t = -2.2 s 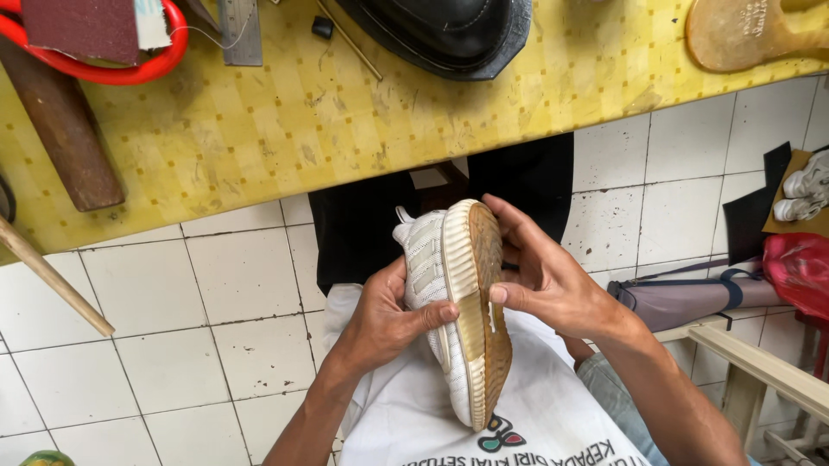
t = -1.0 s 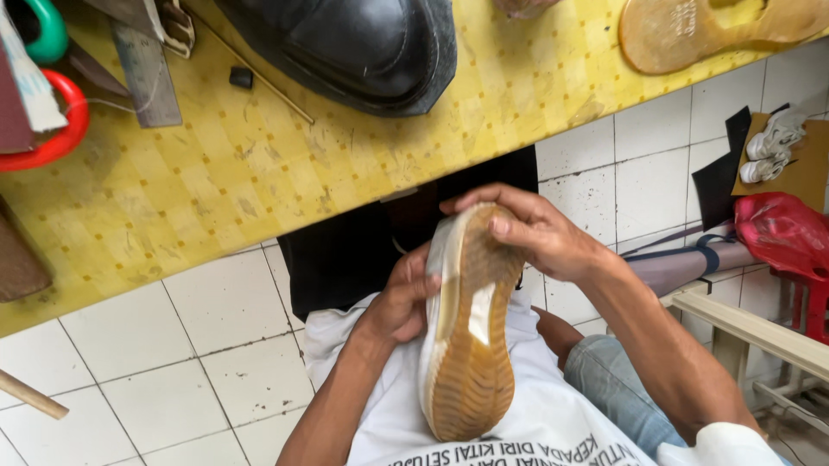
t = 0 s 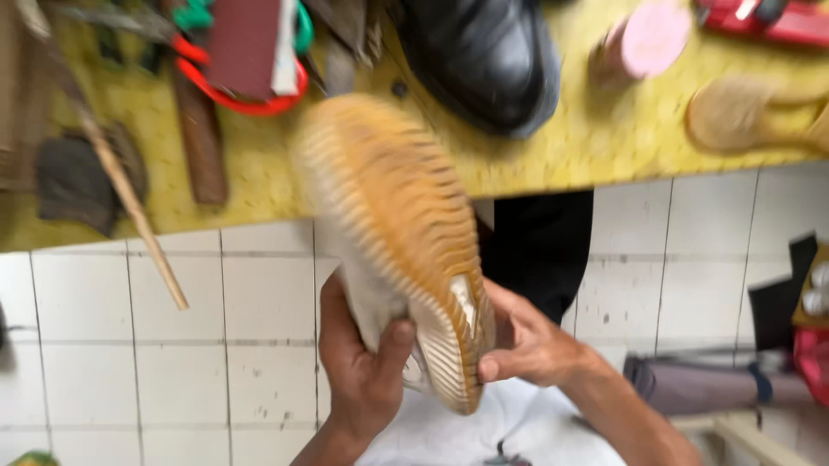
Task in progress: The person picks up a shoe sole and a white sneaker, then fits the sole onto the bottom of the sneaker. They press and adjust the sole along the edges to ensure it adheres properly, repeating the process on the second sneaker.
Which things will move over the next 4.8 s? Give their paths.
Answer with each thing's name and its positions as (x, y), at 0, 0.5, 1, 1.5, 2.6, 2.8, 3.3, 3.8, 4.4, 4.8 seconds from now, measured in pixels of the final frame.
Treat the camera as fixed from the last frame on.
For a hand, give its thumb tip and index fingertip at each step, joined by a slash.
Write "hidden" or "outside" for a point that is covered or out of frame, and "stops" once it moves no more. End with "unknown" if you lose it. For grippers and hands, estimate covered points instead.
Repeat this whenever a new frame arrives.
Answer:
white sneaker with amber tread: (399, 246) (429, 144) (446, 90) (423, 17) (457, 54) (458, 63) (468, 54) (472, 61) (438, 94) (391, 96)
left hand: (401, 334)/(361, 266) (471, 269)/(350, 159) (430, 195)/(407, 111) (393, 103)/(411, 43) (476, 55)/(429, 15) (490, 51)/(428, 7) (472, 27)/(429, 38) (436, 58)/(423, 86) (392, 33)/(400, 27) (280, 8)/(329, 81)
right hand: (491, 369)/(434, 282) (475, 282)/(454, 198) (444, 261)/(495, 161) (490, 126)/(493, 31) (520, 74)/(474, 32) (519, 78)/(474, 36) (516, 109)/(496, 47) (517, 125)/(497, 58) (504, 117)/(528, 18) (429, 173)/(485, 13)

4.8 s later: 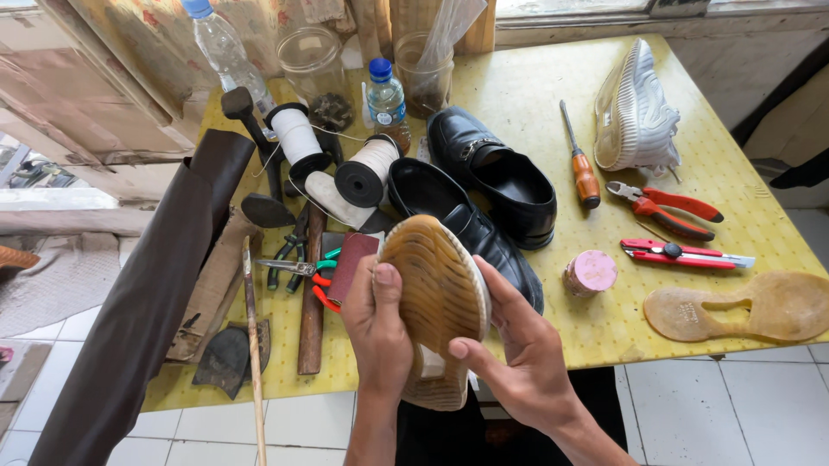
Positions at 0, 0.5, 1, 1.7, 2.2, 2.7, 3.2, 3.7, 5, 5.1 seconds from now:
white sneaker with amber tread: (434, 308) (430, 314) (465, 309) (495, 315) (506, 313) (508, 309) (510, 308) (503, 308) (496, 313) (490, 313)
left hand: (386, 274)/(402, 301) (380, 298)/(402, 295) (439, 320)/(441, 299) (510, 340)/(492, 308) (548, 335)/(521, 300) (566, 339)/(539, 298) (560, 333)/(536, 300) (546, 328)/(538, 303) (509, 352)/(492, 286) (507, 355)/(484, 298)
right hand: (456, 350)/(480, 268) (466, 323)/(459, 261) (502, 300)/(476, 257) (557, 291)/(508, 284) (567, 312)/(540, 269) (602, 307)/(587, 283) (580, 324)/(568, 293) (562, 315)/(559, 301) (539, 320)/(548, 297) (538, 328)/(546, 297)

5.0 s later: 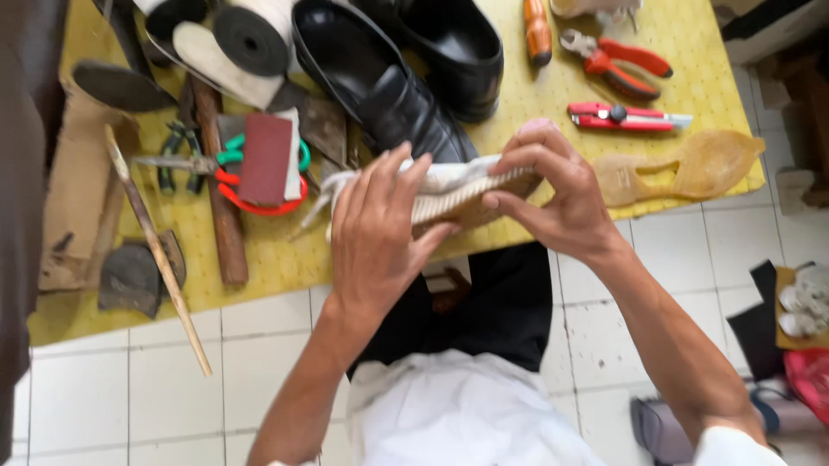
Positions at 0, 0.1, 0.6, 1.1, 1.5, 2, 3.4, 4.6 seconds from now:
white sneaker with amber tread: (438, 197) (431, 197) (430, 195) (430, 194) (453, 142) (450, 130) (450, 119) (429, 109)
left hand: (452, 235)/(431, 166) (450, 238)/(423, 181) (434, 232)/(423, 179) (418, 231)/(408, 177) (392, 221)/(385, 170) (423, 195)/(425, 168) (447, 160)/(391, 130) (397, 124)/(387, 130)
right hand: (482, 200)/(493, 174) (482, 209)/(490, 174) (480, 206)/(488, 174) (477, 199)/(488, 167) (547, 124)/(590, 63) (456, 214)/(496, 140) (480, 184)/(491, 114) (498, 197)/(495, 130)

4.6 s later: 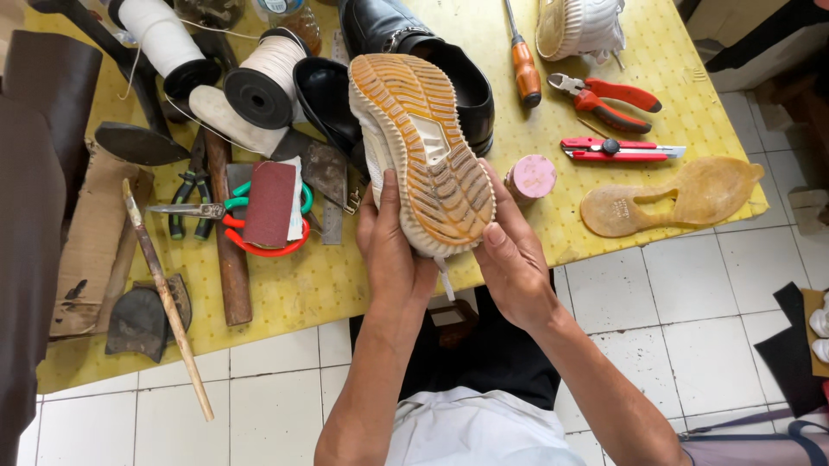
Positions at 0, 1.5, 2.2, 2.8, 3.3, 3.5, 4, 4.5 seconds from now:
white sneaker with amber tread: (421, 153) (392, 141) (391, 136) (398, 161) (433, 116) (450, 44) (442, 105) (448, 169)
left hand: (390, 168)/(383, 172) (370, 182)/(362, 165) (417, 232)/(375, 162) (446, 268)/(384, 183) (453, 239)/(401, 151) (383, 170)/(344, 98) (445, 184)/(420, 153) (472, 291)/(464, 250)
right hand: (490, 235)/(485, 169) (443, 276)/(488, 183) (474, 258)/(477, 200) (462, 192)/(462, 117) (508, 78)/(502, 4) (536, 72)/outside (500, 177)/(497, 111) (502, 293)/(489, 242)

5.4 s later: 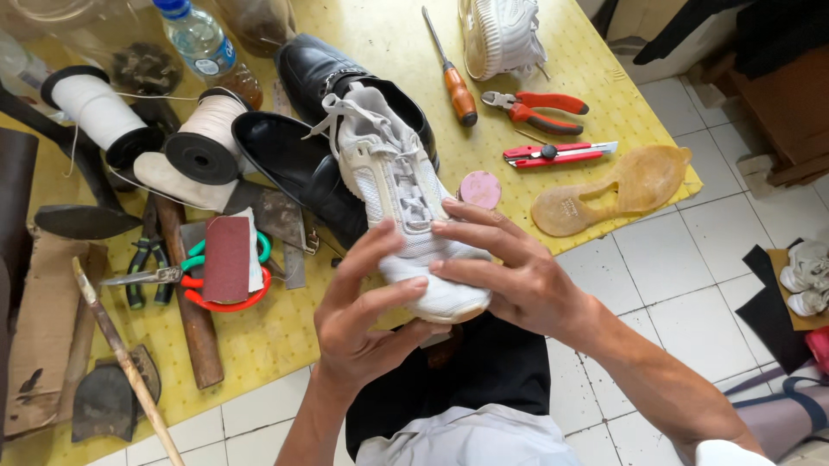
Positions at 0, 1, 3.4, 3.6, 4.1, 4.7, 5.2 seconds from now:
white sneaker with amber tread: (404, 207) outside hidden hidden (403, 26) stops
white sneaker with bare beige underside: (500, 36) (500, 36) (241, 245) (240, 237) (311, 222) (294, 244) (284, 285)
amber rubber shoe sole: (613, 190) (613, 190) (613, 190) (613, 190) (613, 190) (668, 352) (463, 403)
left hand: (438, 330)/(421, 296) (346, 284)/(329, 265) (276, 294)/(252, 255) (287, 294)/(267, 271) (305, 256)/(261, 226) (240, 254)/(211, 232) (232, 314)/(221, 287)
right hand: (472, 289)/(436, 274) outside (587, 205)/(584, 152) (676, 148)/(696, 118) unknown

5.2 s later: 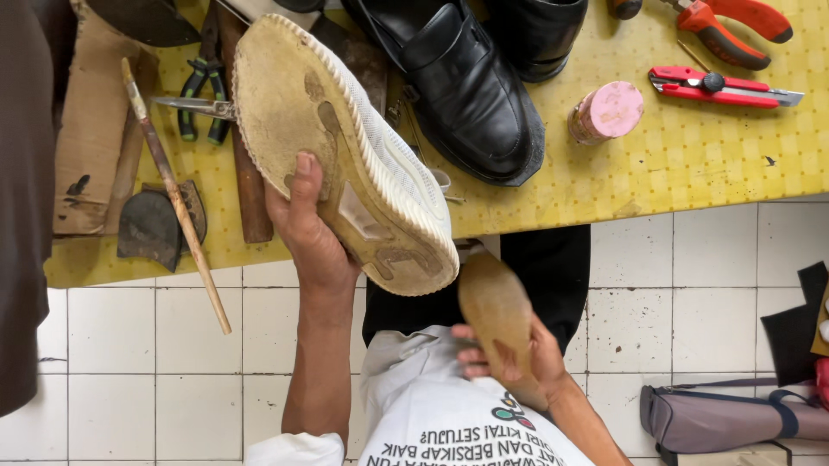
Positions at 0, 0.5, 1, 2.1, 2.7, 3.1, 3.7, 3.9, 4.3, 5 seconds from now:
white sneaker with bare beige underside: (343, 155) (394, 221) (447, 192) (530, 82) (551, 220) (563, 225) (560, 224) stops
amber rubber shoe sole: (500, 326) (620, 344) (692, 340) (584, 221) (552, 244) (565, 248) (579, 278) stops
left hand: (307, 167)/(294, 133) (393, 259)/(349, 195) (460, 229)/(369, 159) (520, 122)/(571, 6) (538, 306)/(624, 220) (575, 401)/(639, 229) (611, 399)/(640, 247) (610, 385)/(636, 247) (618, 376)/(633, 255) (611, 351)/(631, 257)
right hand: (525, 312)/(465, 322) (624, 352)/(607, 332) (696, 350)/(695, 329) (603, 237)/(591, 209) (574, 264)/(575, 251) (579, 272)/(582, 259) (574, 280)/(581, 273) (575, 282)/(582, 278) (571, 280)/(581, 279) (569, 280)/(576, 271)

